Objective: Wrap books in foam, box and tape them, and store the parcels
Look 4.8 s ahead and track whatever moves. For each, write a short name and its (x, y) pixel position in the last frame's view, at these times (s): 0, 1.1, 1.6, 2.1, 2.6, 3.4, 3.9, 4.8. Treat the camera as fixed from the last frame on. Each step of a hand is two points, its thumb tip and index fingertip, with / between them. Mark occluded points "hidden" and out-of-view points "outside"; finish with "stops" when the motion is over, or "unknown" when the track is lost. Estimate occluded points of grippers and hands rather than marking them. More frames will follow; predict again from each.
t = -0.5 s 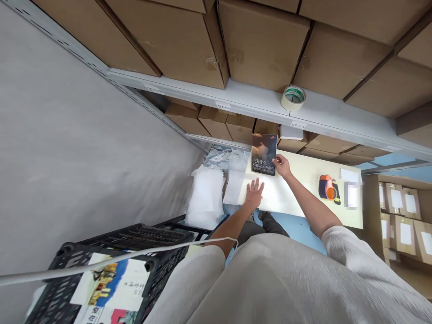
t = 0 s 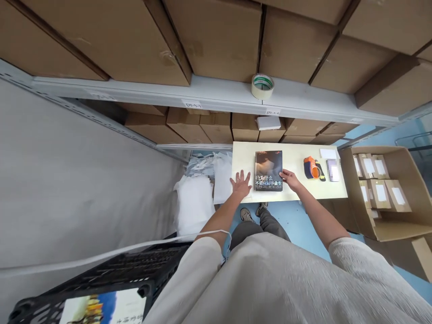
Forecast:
dark-covered book: (269, 171) (268, 180) (268, 180) (268, 180) (267, 180) (266, 180) (252, 179) hidden
translucent white foam sheet: (251, 178) (264, 181) (267, 180) (264, 180) (264, 180) (266, 177) (252, 179) hidden
left hand: (251, 185)/(249, 172) (269, 200)/(269, 183) (268, 197)/(269, 183) (263, 190)/(268, 180) (266, 193)/(269, 185) (273, 183)/(268, 183) (252, 185)/(252, 187) unknown
right hand: (277, 173)/(277, 172) (293, 184)/(297, 177) (288, 182)/(288, 174) (272, 188)/(269, 179) (278, 182)/(278, 179) (274, 175)/(275, 179) (260, 176)/(255, 181) (272, 182)/(272, 179)

